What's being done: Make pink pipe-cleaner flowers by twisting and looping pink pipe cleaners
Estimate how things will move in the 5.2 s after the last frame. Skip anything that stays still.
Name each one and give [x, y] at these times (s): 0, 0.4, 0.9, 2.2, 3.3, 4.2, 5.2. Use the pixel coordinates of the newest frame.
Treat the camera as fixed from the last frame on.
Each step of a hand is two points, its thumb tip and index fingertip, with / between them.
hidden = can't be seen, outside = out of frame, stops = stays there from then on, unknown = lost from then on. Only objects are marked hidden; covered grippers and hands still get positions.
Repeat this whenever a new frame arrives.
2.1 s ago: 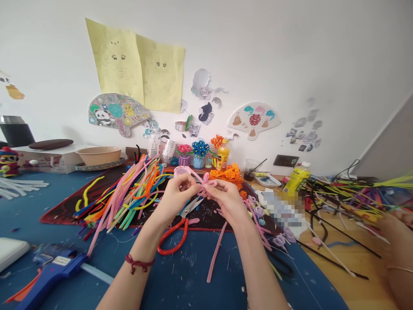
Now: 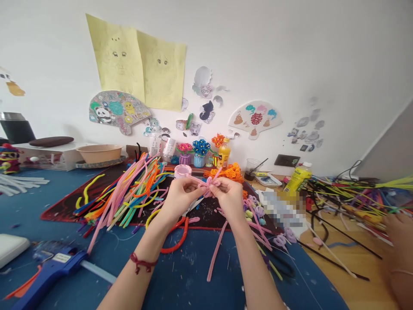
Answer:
left hand: [211, 189]/[208, 189] [210, 191]/[213, 193] [208, 181]/[206, 190] [212, 186]/[212, 189] [210, 182]/[207, 193] [207, 179]/[206, 186] [209, 183]/[205, 190]
right hand: [209, 185]/[211, 189] [211, 187]/[212, 191] [213, 180]/[212, 183] [219, 181]/[208, 185] [211, 183]/[210, 185] [211, 179]/[210, 177] [212, 180]/[208, 178]

